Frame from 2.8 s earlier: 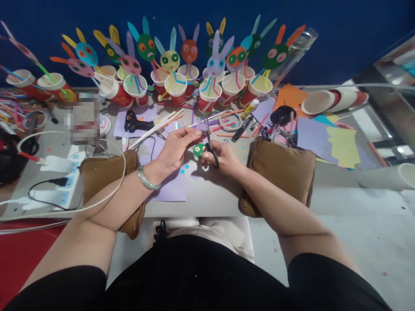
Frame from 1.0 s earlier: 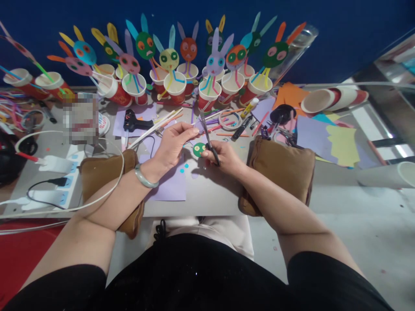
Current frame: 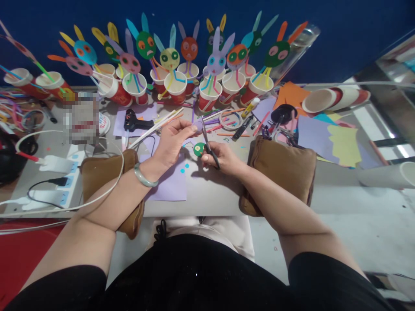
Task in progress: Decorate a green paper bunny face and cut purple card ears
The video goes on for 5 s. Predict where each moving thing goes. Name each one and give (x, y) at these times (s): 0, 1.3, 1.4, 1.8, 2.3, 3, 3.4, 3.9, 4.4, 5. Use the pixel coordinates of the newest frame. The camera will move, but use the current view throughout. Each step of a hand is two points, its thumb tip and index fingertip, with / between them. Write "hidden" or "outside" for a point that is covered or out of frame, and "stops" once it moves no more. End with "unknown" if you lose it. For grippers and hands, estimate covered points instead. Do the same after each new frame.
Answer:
left hand: (200, 125)/(189, 128) (202, 132)/(195, 134) (201, 132)/(195, 133) (203, 130)/(193, 132) (205, 134)/(195, 137) (204, 135)/(195, 138) (194, 116)/(192, 133) (207, 132)/(195, 136) (204, 131)/(193, 135) (201, 130)/(191, 133)

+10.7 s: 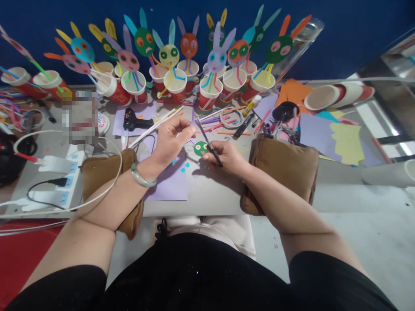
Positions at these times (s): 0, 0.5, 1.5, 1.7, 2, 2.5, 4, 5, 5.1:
left hand: (197, 125)/(189, 132) (203, 129)/(192, 136) (200, 126)/(190, 134) (204, 126)/(193, 133) (206, 128)/(192, 136) (203, 128)/(192, 136) (201, 130)/(192, 136) stops

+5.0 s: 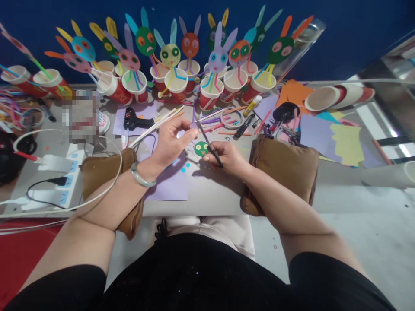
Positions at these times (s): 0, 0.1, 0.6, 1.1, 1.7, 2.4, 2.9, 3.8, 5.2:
black-handled scissors: (207, 141) (208, 141) (208, 140) (233, 122) (208, 141) (208, 142) (207, 142) (206, 141) (233, 128)
small purple card piece: (195, 127) (195, 127) (194, 126) (195, 127) (198, 129) (198, 129) (197, 129) (196, 129) (207, 138)
left hand: (200, 129)/(190, 133) (199, 129)/(190, 134) (199, 126)/(190, 133) (195, 123)/(191, 132) (201, 131)/(196, 136) (200, 132)/(195, 136) (201, 132)/(194, 137) (199, 132)/(192, 137) (209, 135)/(203, 146)
right hand: (198, 157)/(213, 159) (198, 158)/(214, 160) (198, 156)/(214, 159) (227, 124)/(220, 142) (198, 156)/(208, 157) (199, 156)/(209, 161) (197, 157)/(209, 161) (197, 158)/(211, 160) (205, 148)/(217, 141)

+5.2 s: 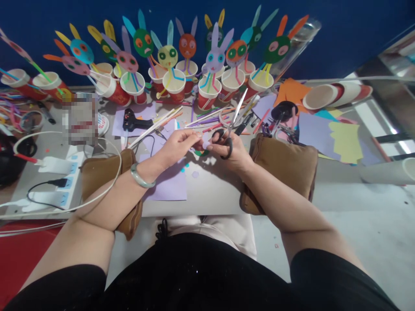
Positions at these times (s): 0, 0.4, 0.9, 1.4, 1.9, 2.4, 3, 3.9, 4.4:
black-handled scissors: (231, 128) (222, 133) (205, 145) (205, 144) (204, 143) (205, 143) (227, 128) (229, 142) (229, 146)
small purple card piece: (206, 138) (201, 137) (194, 133) (196, 134) (195, 133) (195, 133) (196, 131) hidden hidden
left hand: (207, 135)/(202, 146) (208, 141)/(197, 142) (194, 139)/(189, 138) (195, 138)/(191, 137) (196, 137)/(190, 137) (195, 138)/(191, 137) (197, 130)/(192, 135) (201, 170)/(197, 172) (209, 178)/(203, 179)
right hand: (203, 148)/(215, 141) (201, 149)/(212, 145) (196, 165)/(207, 161) (196, 162)/(209, 161) (195, 163)/(209, 162) (196, 163)/(209, 163) (223, 127)/(216, 144) (225, 149)/(231, 142) (231, 151)/(233, 147)

